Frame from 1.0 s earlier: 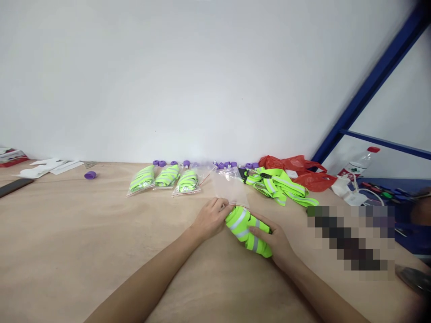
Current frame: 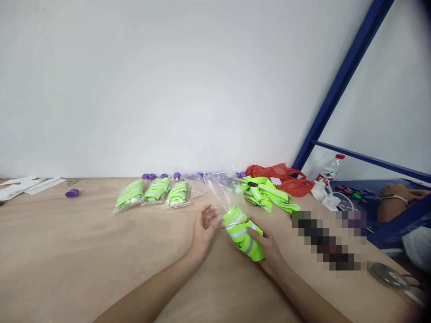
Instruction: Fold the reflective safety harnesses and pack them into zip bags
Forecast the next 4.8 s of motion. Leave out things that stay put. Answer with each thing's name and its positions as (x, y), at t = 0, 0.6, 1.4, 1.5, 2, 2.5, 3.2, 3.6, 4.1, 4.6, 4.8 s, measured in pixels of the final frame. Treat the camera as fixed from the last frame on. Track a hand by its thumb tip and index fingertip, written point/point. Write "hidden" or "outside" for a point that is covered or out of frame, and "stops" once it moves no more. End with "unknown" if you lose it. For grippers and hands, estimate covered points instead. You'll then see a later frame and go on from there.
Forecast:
rolled neon reflective harness: (243, 233) (242, 233) (241, 229) (235, 223) (234, 220) (234, 221) (228, 219) (227, 219) (227, 214) stops
clear zip bag: (224, 199) (219, 204) (224, 214) (220, 211) (219, 209) (220, 212) (224, 218) (223, 218) (227, 215) stops
left hand: (220, 219)/(214, 207) (241, 227)/(239, 221) (246, 229)/(245, 224) (241, 224)/(240, 221) (241, 224)/(238, 220) (234, 219)/(235, 216) (248, 231)/(242, 221) (249, 233)/(240, 223) (251, 238)/(242, 224) (254, 239)/(246, 236) (249, 233)/(244, 240)
right hand: (247, 226)/(246, 214) (247, 226)/(246, 216) (254, 222)/(253, 211) (250, 225)/(248, 211) (244, 230)/(245, 218) (246, 229)/(246, 218) (244, 230)/(244, 223) (242, 231)/(237, 226) (245, 237)/(240, 233) (241, 236)/(245, 248) (243, 235)/(246, 251)

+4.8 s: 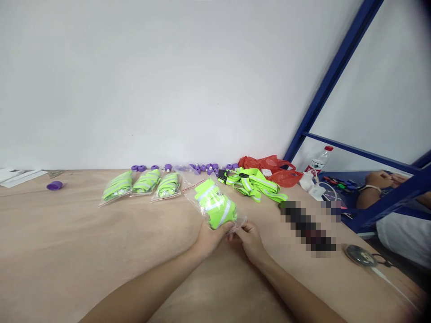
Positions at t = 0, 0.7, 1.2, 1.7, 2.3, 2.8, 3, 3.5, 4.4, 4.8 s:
rolled neon reflective harness: (215, 204) (218, 203) (218, 212) (211, 205) (213, 206) (214, 210) stops
left hand: (234, 221)/(230, 227) (233, 221)/(232, 221) (217, 206)/(222, 207) (215, 201)/(213, 198) (210, 193)/(209, 192) (216, 196)/(210, 192) (222, 202)/(216, 196) (220, 202)/(214, 198) (225, 209)/(219, 207) (225, 214)/(219, 208)
right hand: (230, 223)/(232, 238) (232, 218)/(234, 229) (232, 219)/(234, 227) (233, 214)/(229, 223) (231, 222)/(225, 214) (229, 225)/(226, 226) (229, 225)/(229, 224) (233, 226)/(232, 227) (227, 226)/(227, 230) (225, 227)/(219, 222)

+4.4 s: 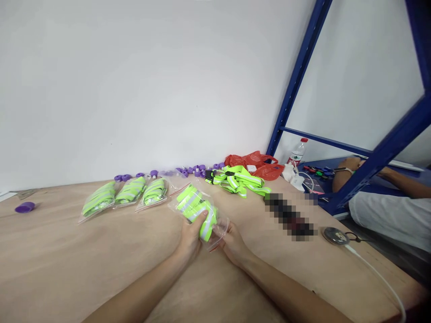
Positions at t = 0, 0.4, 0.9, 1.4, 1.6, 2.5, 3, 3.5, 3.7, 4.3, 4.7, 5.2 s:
rolled neon reflective harness: (197, 212) (198, 211) (200, 213) (200, 211) (201, 211) (201, 209) (192, 204) (196, 204) (196, 204) (205, 212) (212, 216) (214, 214)
clear zip bag: (199, 214) (200, 215) (202, 216) (202, 214) (202, 214) (202, 212) (193, 207) (197, 208) (198, 208) (206, 214) (214, 217) (216, 216)
left hand: (208, 209)/(204, 208) (209, 214)/(205, 209) (210, 215)/(206, 210) (215, 218)/(207, 206) (217, 219)/(208, 205) (216, 218)/(211, 210) (204, 208)/(198, 202) (209, 210)/(203, 204) (209, 210)/(204, 204) (199, 204)/(200, 198) (203, 214)/(191, 192) (218, 230)/(223, 214)
right hand: (212, 226)/(213, 230) (210, 227)/(205, 222) (208, 230)/(203, 222) (209, 226)/(204, 217) (210, 225)/(206, 222) (209, 230)/(206, 222) (219, 215)/(218, 211) (221, 211)/(224, 204) (218, 219)/(219, 210) (225, 211)/(227, 212) (232, 207)/(234, 209) (234, 205)/(236, 206)

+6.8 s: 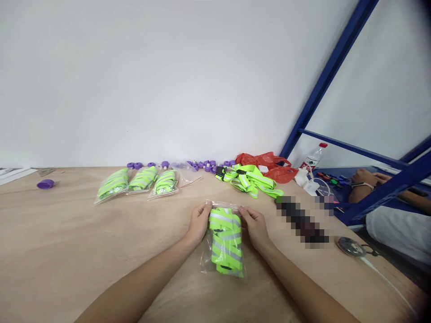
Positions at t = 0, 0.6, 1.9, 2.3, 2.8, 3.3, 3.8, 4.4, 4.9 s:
rolled neon reflective harness: (226, 241) (227, 243) (229, 249) (229, 252) (229, 254) (229, 252) stops
clear zip bag: (224, 240) (226, 242) (227, 247) stops
left hand: (213, 201)/(215, 213) (213, 201)/(216, 214) (221, 207)/(223, 218) (224, 209)/(222, 220) (224, 211)/(225, 220) (223, 210)/(224, 220) (222, 210)/(224, 220) (223, 211)/(224, 220) (219, 208)/(221, 221)
right hand: (238, 207)/(236, 215) (238, 207)/(238, 218) (234, 210)/(235, 219) (232, 211)/(234, 222) (232, 212)/(236, 224) (234, 211)/(238, 221) (233, 211)/(237, 221) stops

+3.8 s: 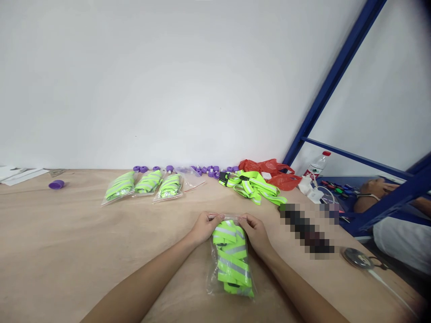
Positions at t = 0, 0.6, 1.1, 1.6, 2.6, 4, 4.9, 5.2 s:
rolled neon reflective harness: (232, 257) (233, 259) (233, 256) (234, 257) (233, 258) (222, 212) (216, 189) (213, 185)
clear zip bag: (231, 257) (231, 257) (232, 255) (233, 256) (229, 255) (224, 212) (216, 190) (215, 185)
left hand: (226, 215)/(227, 226) (227, 216)/(227, 226) (223, 213)/(224, 226) (225, 213)/(228, 226) (221, 209)/(226, 210) (194, 207)/(203, 197) (195, 199)/(189, 186) (195, 200)/(192, 188)
right hand: (236, 217)/(241, 227) (236, 218)/(238, 227) (238, 216)/(238, 224) (239, 215)/(240, 229) (235, 218)/(238, 226) (227, 232)/(220, 230) (209, 206)/(207, 200) (206, 201)/(205, 193)

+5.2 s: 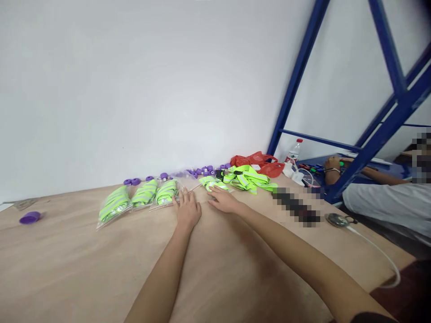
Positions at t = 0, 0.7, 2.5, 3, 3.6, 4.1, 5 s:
loose neon reflective harness with black buckles: (246, 178) (243, 176) hidden (250, 260) (270, 252) (267, 247) (203, 234)
left hand: (197, 202)/(192, 191) (197, 202)/(196, 197) (198, 202)/(199, 194) (219, 210)/(222, 201) (247, 245)/(252, 220) (245, 219)/(238, 228) (152, 157)/(162, 148)
right hand: (209, 201)/(206, 193) (240, 189)/(244, 171) unknown

